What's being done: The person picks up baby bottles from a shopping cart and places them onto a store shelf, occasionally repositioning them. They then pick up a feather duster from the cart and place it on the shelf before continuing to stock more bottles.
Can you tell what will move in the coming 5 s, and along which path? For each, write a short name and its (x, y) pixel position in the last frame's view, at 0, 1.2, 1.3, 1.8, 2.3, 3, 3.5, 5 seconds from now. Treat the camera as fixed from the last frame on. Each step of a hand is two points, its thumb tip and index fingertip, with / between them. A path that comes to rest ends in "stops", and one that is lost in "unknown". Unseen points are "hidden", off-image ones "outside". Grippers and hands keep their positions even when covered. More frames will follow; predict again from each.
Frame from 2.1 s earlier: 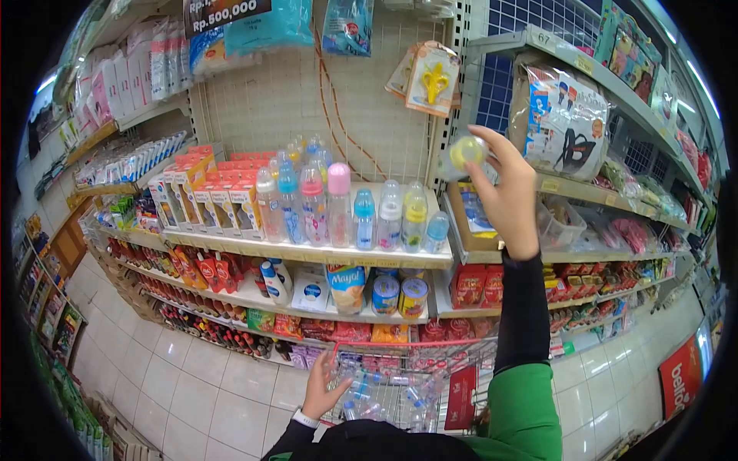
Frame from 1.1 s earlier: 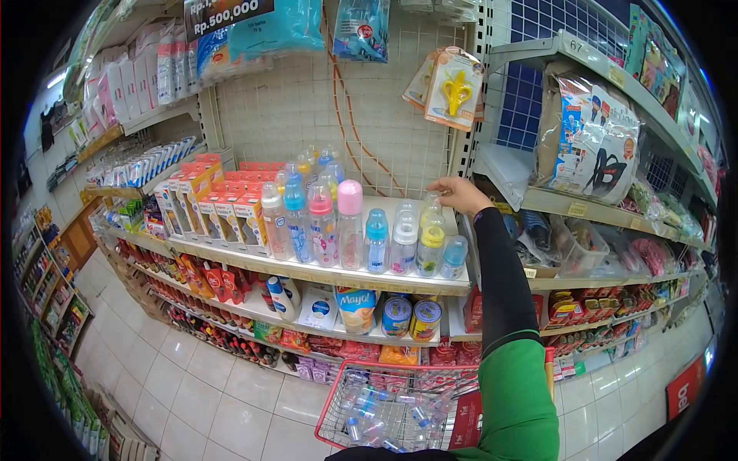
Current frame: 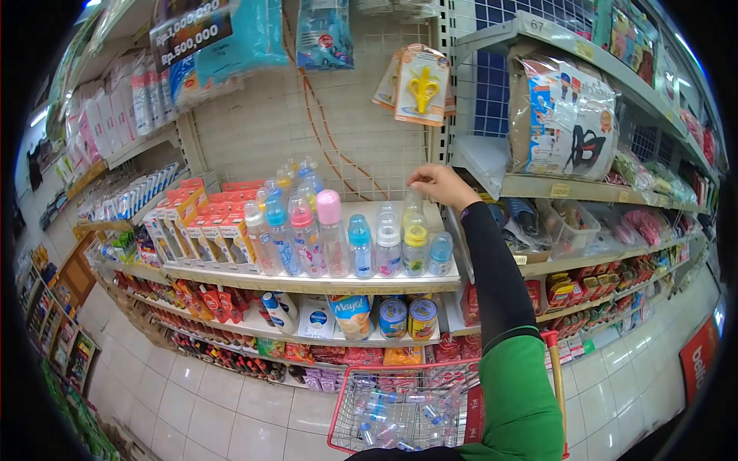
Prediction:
baby bottle with blue collar: hidden hidden hidden hidden hidden (419, 417) (437, 382) (454, 232)
left hand: (304, 450)/(293, 445) (322, 448)/(311, 442) (322, 448)/(312, 442) outside/(300, 460) (348, 422)/(334, 411) (344, 421)/(334, 415) (343, 433)/(331, 416) (344, 426)/(335, 418)
right hand: (416, 189)/(410, 180) (412, 206)/(409, 199) (411, 206)/(409, 200) (452, 276)/(451, 269) (451, 426)/(451, 425) (417, 419)/(427, 412) (458, 371)/(457, 349) (494, 239)/(493, 202)

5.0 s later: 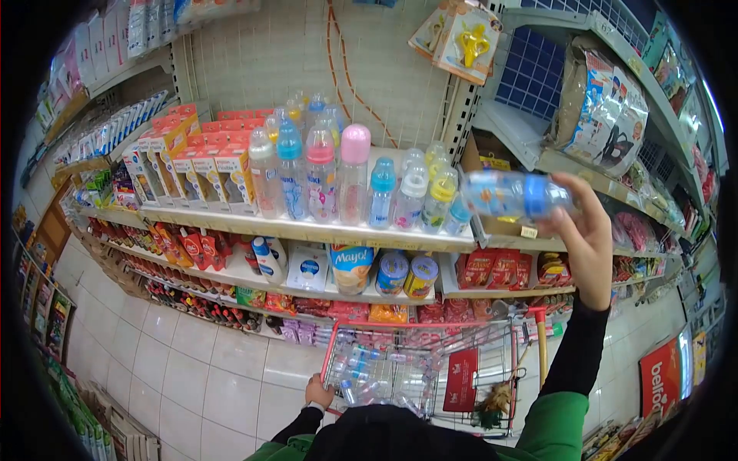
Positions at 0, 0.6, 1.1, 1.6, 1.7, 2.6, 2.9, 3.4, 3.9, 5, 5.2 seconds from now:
baby bottle with blue collar: (514, 196) (403, 138) (408, 147) stops
baby bottle with white collar: hidden hidden hidden hidden hidden hidden hidden (407, 395) (402, 397) (413, 345) (427, 332)
right hand: (555, 212)/(556, 175) (407, 126)/(404, 113) (411, 147)/(406, 134) (412, 149)/(406, 137) (413, 149)/(407, 137) (436, 143)/(433, 133) (461, 190)/(456, 177) (428, 378)/(426, 375) (401, 399)/(405, 397) (412, 351)/(406, 340) (420, 340)/(420, 319)

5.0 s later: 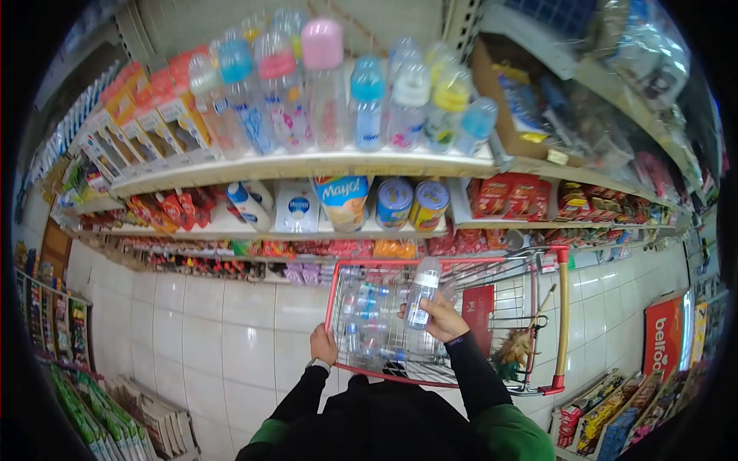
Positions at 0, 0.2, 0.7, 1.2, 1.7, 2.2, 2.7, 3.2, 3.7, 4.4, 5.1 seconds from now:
baby bottle with white collar: (422, 294) (439, 282) (446, 288) (409, 309) (417, 315) outside (402, 23) (401, 41) stops
left hand: (330, 328)/(327, 325) (324, 339)/(320, 332) (287, 381)/(287, 389) (354, 331)/(346, 305) (390, 327)/(386, 295) (337, 336)/(316, 325) (337, 331)/(325, 324) (339, 331)/(325, 326) (338, 331)/(325, 325) (337, 333)/(325, 328) (332, 341)/(322, 329)
right hand: (421, 301)/(414, 285) (431, 291)/(430, 264) (481, 251)/(450, 242) (449, 274)/(441, 258) (452, 317)/(453, 285) (587, 42)/outside (405, 11)/outside (404, 39)/(393, 28) (404, 39)/(391, 29) (436, 14)/(433, 1) (454, 295)/(459, 266)

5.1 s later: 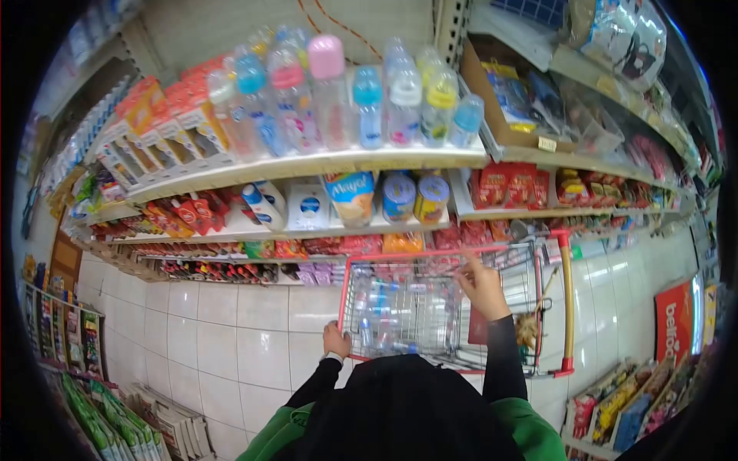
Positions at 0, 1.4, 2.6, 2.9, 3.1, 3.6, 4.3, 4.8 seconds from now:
clear baby bottle with pink collar: hidden (411, 312) (413, 249) (414, 242) (411, 238) (428, 228) (406, 274) (405, 277)
right hand: (459, 278)/(462, 251) (413, 321)/(418, 313) (422, 199)/(434, 202) (418, 187)/(430, 195) (414, 184)/(426, 190) (429, 179)/(438, 184) (390, 226)/(408, 228) (398, 218)/(414, 231)

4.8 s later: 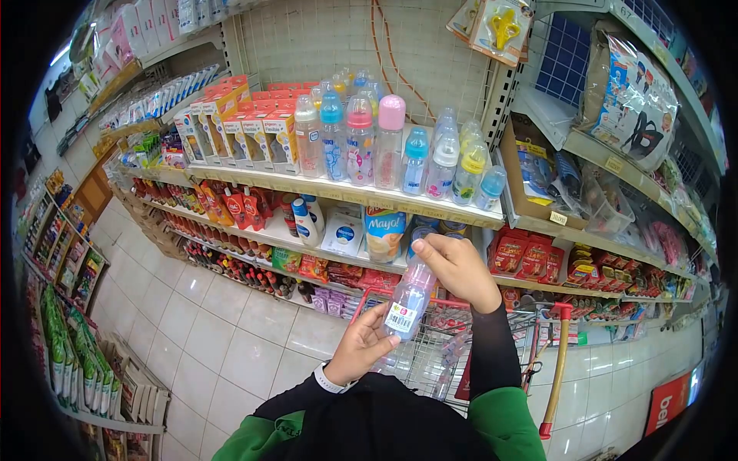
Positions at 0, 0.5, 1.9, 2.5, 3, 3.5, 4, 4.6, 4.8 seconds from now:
clear baby bottle with pink collar: (412, 294) (405, 309) (539, 119) (475, 124) (469, 124) stops
left hand: (398, 339)/(395, 302) (389, 341)/(383, 306) (351, 369)/(349, 343) (350, 369)/(348, 351) (351, 368)/(350, 347) (354, 367)/(353, 346) (356, 369)/(351, 348) stops
right hand: (417, 243)/(428, 260) (427, 280)/(423, 283) (548, 153)/(561, 123) (481, 124)/(477, 111) (472, 125)/(468, 113) (469, 125)/(465, 112) (471, 126)/(466, 112) (486, 210)/(481, 188) (468, 328)/(459, 320)

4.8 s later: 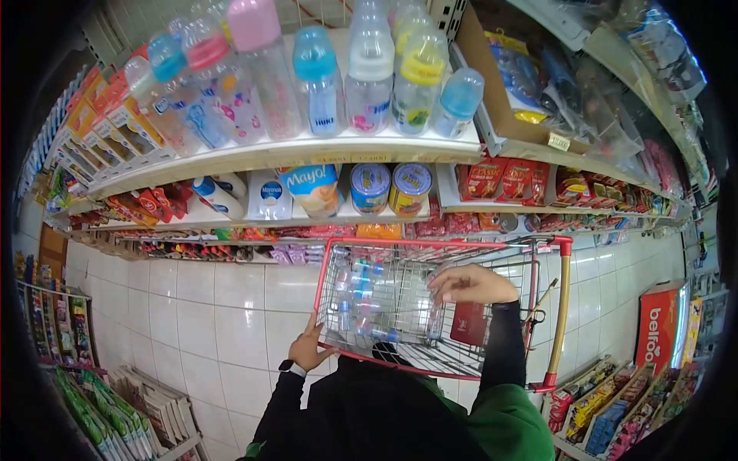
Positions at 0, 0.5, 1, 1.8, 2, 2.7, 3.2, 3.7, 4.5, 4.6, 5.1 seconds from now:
clear baby bottle with pink collar: hidden (437, 274) (430, 282) (375, 312) (368, 314) (325, 324) (293, 321) (283, 316) (260, 300) (267, 301) (285, 303)
clear baby bottle with pink collar: hidden hidden hidden (384, 335) (395, 330) (420, 324) (429, 331) (421, 320) (489, 318) (494, 315) (588, 260)
left hand: (335, 351)/(322, 324) (338, 349)/(322, 324) (337, 348)/(325, 320) (358, 333)/(341, 301) (359, 344)/(339, 314) (327, 367)/(328, 385) (299, 356)/(283, 371) (291, 352)/(250, 338) (245, 331)/(255, 323) (250, 329)/(261, 322) (282, 325)/(287, 317)
right hand: (447, 300)/(434, 287) (442, 279)/(446, 262) (436, 296)/(438, 280) (400, 326)/(391, 298) (404, 335)/(401, 292) (449, 320)/(449, 267) (459, 305)/(437, 265) (460, 296)/(442, 252) (511, 331)/(531, 291) (523, 325)/(541, 292) (605, 308)/(641, 273)

